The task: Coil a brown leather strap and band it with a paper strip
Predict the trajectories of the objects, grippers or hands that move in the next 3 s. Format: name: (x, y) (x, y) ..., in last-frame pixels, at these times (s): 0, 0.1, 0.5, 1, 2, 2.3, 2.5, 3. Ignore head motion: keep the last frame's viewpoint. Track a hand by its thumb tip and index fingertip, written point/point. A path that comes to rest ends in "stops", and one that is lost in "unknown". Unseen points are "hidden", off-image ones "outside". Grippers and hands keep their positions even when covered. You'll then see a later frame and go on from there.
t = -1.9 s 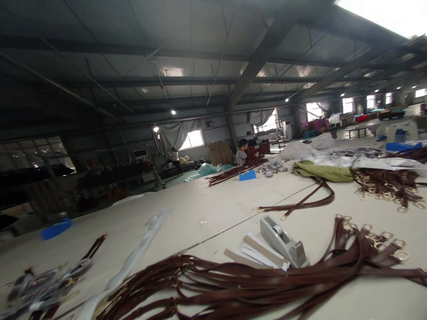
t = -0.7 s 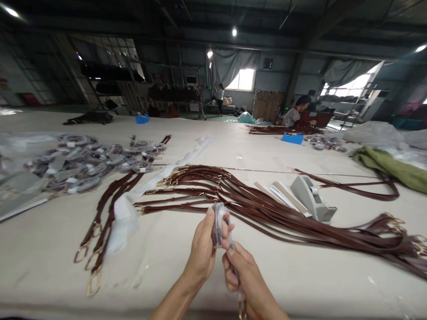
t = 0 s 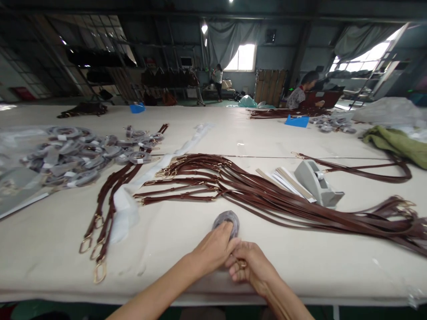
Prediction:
coiled brown strap in translucent sleeve: (226, 227) (227, 229) (232, 228) (235, 228) (232, 229) (230, 229) (231, 229) (234, 233)
left hand: (233, 238)/(232, 239) (229, 249)/(231, 242) (233, 247)/(237, 237) (230, 244)/(242, 231) (227, 233)/(224, 236) (220, 242)/(228, 232) (224, 243)/(228, 237) (227, 235)/(227, 241)
right hand: (233, 254)/(230, 254) (237, 252)/(234, 251) (248, 243)/(246, 229) (237, 244)/(236, 227) (240, 241)/(237, 242) (241, 242)/(237, 244) (237, 252)/(235, 240) (238, 258)/(233, 235)

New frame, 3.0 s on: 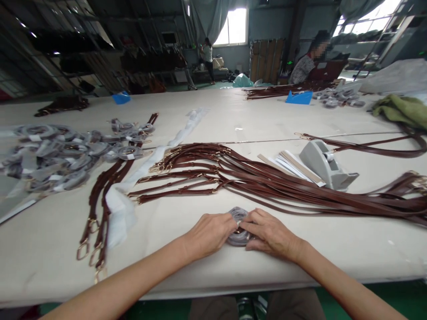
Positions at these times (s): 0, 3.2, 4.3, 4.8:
brown and white paper strip: (302, 167) hidden hidden (294, 163)
right hand: (244, 251)/(238, 228) (297, 168)/(299, 169) (293, 169)/(299, 172) (292, 168)/(297, 172)

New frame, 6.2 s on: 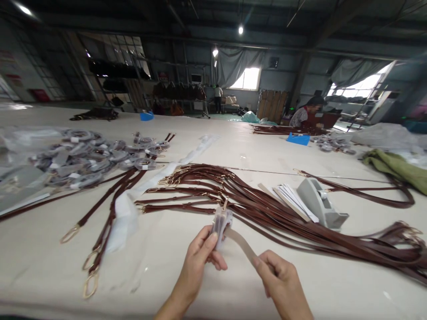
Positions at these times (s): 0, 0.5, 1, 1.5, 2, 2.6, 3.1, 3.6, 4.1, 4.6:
coiled brown strap in translucent sleeve: (221, 228) (241, 243) (246, 249) (246, 249) (244, 253) (247, 257) (247, 262) (246, 261) (240, 269) (240, 247)
brown and white paper strip: (242, 244) (233, 229) (234, 235) (247, 254) (247, 250) (249, 262) (245, 259) (247, 267) (247, 277) (241, 257)
left hand: (216, 233)/(220, 234) (236, 250)/(235, 246) (245, 261)/(244, 261) (244, 254)/(240, 261) (245, 267)/(246, 274) (247, 269)/(245, 276) (244, 273)/(236, 279) (245, 268)/(244, 275) (240, 272)/(241, 276) (239, 250)/(239, 257)
right hand: (255, 257)/(264, 280) (246, 249)/(244, 263) (250, 257)/(249, 270) (260, 286)/(252, 271) (249, 264)/(241, 265) (252, 259)/(254, 246) (247, 251)/(253, 268) (247, 259)/(243, 265) (255, 276)/(240, 268) (265, 264)/(260, 252)

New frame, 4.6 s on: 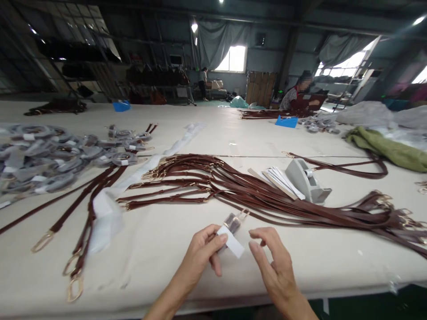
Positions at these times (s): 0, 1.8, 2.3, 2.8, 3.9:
coiled brown strap in translucent sleeve: (229, 231) hidden hidden (239, 226) (236, 245)
brown and white paper strip: (231, 241) hidden hidden (237, 231) (234, 248)
small piece of clear tape: hidden hidden (323, 197) (312, 202) (243, 251)
right hand: (253, 244)/(248, 234) (316, 177)/(318, 180) (324, 189)/(323, 193) (311, 204)/(313, 213) (243, 249)/(249, 251)

